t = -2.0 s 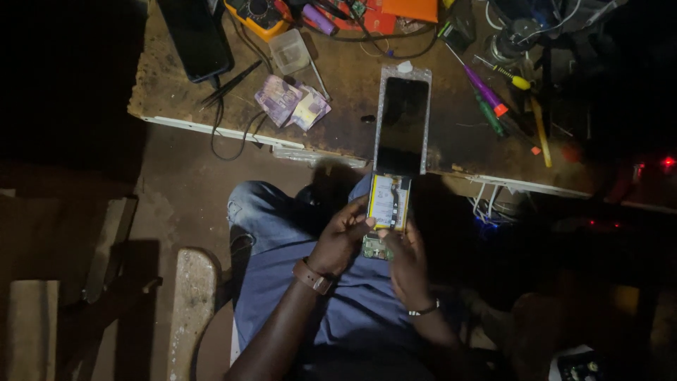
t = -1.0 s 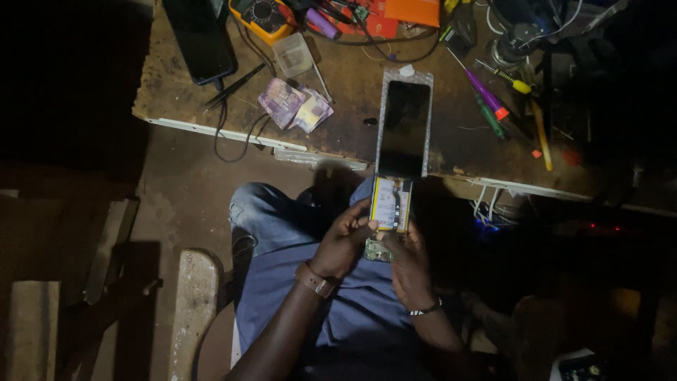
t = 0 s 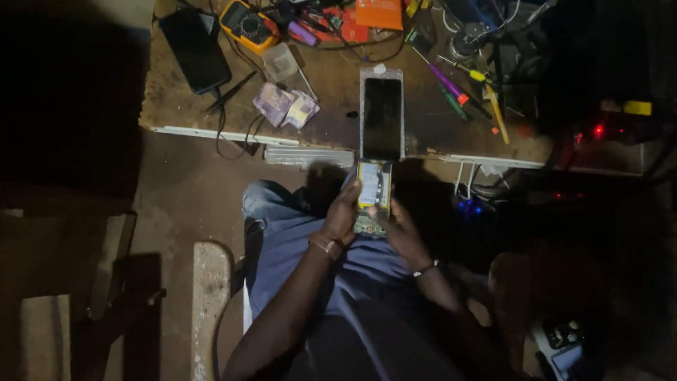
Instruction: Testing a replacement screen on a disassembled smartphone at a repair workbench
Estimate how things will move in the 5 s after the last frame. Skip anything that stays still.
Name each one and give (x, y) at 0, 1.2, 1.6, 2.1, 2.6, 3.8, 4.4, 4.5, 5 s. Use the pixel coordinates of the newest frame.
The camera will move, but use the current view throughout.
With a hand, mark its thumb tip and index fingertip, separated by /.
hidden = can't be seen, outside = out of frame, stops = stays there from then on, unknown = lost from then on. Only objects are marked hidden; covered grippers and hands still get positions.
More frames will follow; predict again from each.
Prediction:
left hand: (362, 178)/(367, 168) (387, 205)/(372, 174) (384, 205)/(370, 176) (385, 204)/(371, 175) (385, 203)/(371, 174) (382, 199)/(365, 170) stops
right hand: (362, 211)/(368, 192) (389, 198)/(386, 198) (390, 199)/(389, 200) (389, 202)/(387, 200) (387, 199)/(385, 198) (383, 196)/(380, 193) (384, 196)/(380, 193) (385, 196)/(381, 193) (403, 178)/(400, 179)

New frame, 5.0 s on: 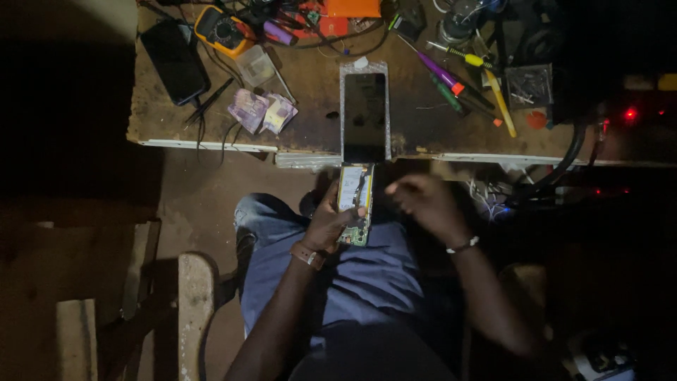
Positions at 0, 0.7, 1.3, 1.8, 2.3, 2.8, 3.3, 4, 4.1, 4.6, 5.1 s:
green screwdriver: (445, 93) (461, 105) (427, 176) (421, 187) stops
right hand: (393, 190)/(391, 190) (472, 119)/(474, 112) (414, 175)/(413, 172) (400, 188)/(400, 185) (385, 196)/(396, 191) (384, 195)/(390, 190) (382, 195)/(388, 190) (387, 195)/(394, 187) stops

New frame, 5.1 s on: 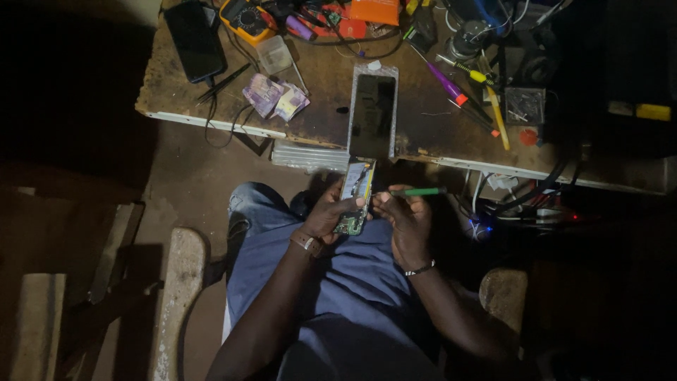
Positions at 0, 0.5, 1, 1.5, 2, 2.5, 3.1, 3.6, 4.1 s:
green screwdriver: (413, 192) (414, 191) (414, 191) (414, 192) (414, 191) (415, 191) (415, 192) (447, 170) (463, 116)
left hand: (368, 200)/(364, 182) (368, 201)/(364, 182) (368, 200)/(365, 182) (370, 202)/(365, 182) (371, 202)/(367, 181) (371, 203)/(367, 183) (370, 201)/(367, 181) (360, 190)/(362, 177) (343, 174)/(367, 172)
right hand: (384, 194)/(390, 188) (384, 194)/(390, 189) (385, 194)/(390, 189) (385, 194)/(391, 189) (385, 194)/(391, 188) (385, 194)/(392, 190) (386, 193)/(392, 189) (443, 176)/(435, 171) (469, 178)/(500, 166)

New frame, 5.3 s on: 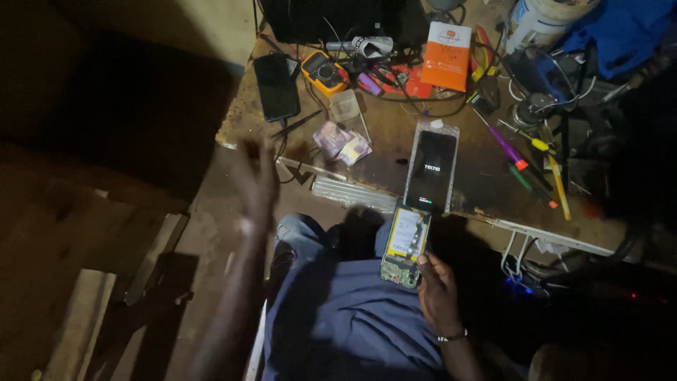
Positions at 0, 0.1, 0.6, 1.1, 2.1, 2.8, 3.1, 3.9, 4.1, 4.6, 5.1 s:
left hand: (266, 138)/(268, 143) (264, 100)/(223, 94) (297, 83)/(256, 76) (292, 74)/(253, 70) (351, 228)/(357, 225) (381, 218)/(414, 225) (379, 217)/(408, 217) stops
right hand: (421, 256)/(409, 244) (421, 255)/(408, 242) (420, 255)/(407, 247) (416, 249)/(403, 240) (422, 258)/(411, 247) (419, 254)/(406, 240) (418, 254)/(407, 240) (406, 251)/(399, 243) (403, 251)/(397, 245) (401, 251)/(396, 249) (407, 251)/(400, 248)

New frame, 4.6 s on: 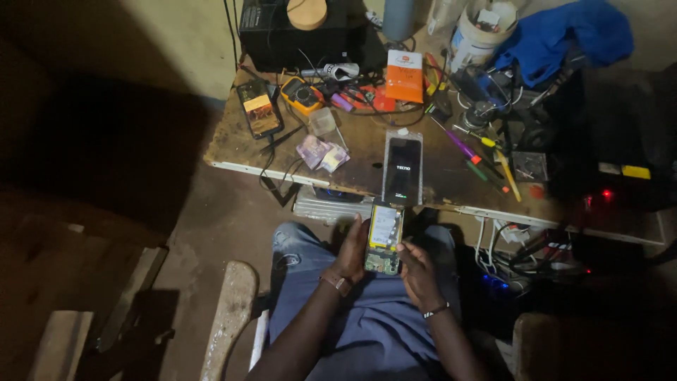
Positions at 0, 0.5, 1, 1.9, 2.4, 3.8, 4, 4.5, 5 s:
left hand: (362, 214)/(387, 214) (361, 213)/(387, 213) (360, 213)/(386, 213) (360, 211)/(383, 208) (361, 212)/(383, 211) (368, 211)/(401, 221) (370, 211)/(401, 220) (367, 205)/(401, 215) (365, 199)/(401, 210)
right hand: (389, 239)/(384, 238) (393, 240)/(386, 239) (391, 240)/(384, 236) (388, 236)/(381, 234) (384, 242)/(382, 239) (447, 215)/(446, 189) (420, 181)/(424, 162) (440, 160)/(439, 142) (452, 177)/(449, 159)

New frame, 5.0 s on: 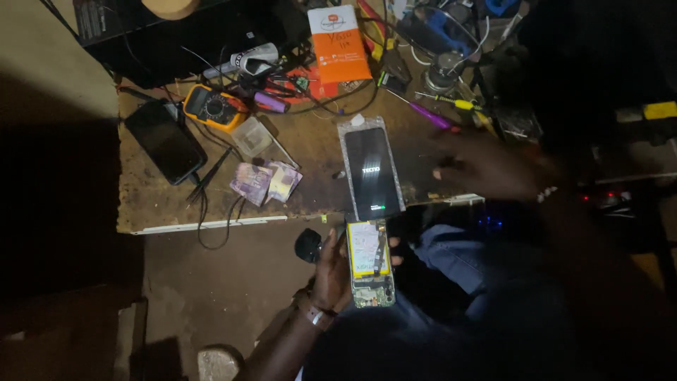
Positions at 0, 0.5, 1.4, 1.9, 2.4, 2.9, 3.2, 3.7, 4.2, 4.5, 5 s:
opened smartphone body with exposed battery: (370, 264) (367, 260) (368, 260) (370, 261) (372, 261) (368, 267) (371, 265) (372, 260) (379, 251) (379, 248) (374, 259)
left hand: (333, 231)/(381, 227) (331, 229)/(372, 222) (332, 229)/(371, 222) (332, 231)/(375, 224) (338, 228)/(382, 223) (334, 235)/(357, 219) (337, 235)/(359, 221) (342, 228)/(380, 220) (342, 221)/(389, 218) (342, 215)/(391, 214) (339, 226)/(384, 223)
right hand: (435, 174)/(426, 149) (436, 184)/(429, 154) (427, 178)/(421, 154) (423, 184)/(422, 155) (405, 157)/(408, 136) (257, 211)/(268, 178) (271, 192)/(271, 193) (456, 192)/(461, 181) (427, 191)/(430, 193) (409, 186)/(412, 190) (412, 216)/(417, 222)

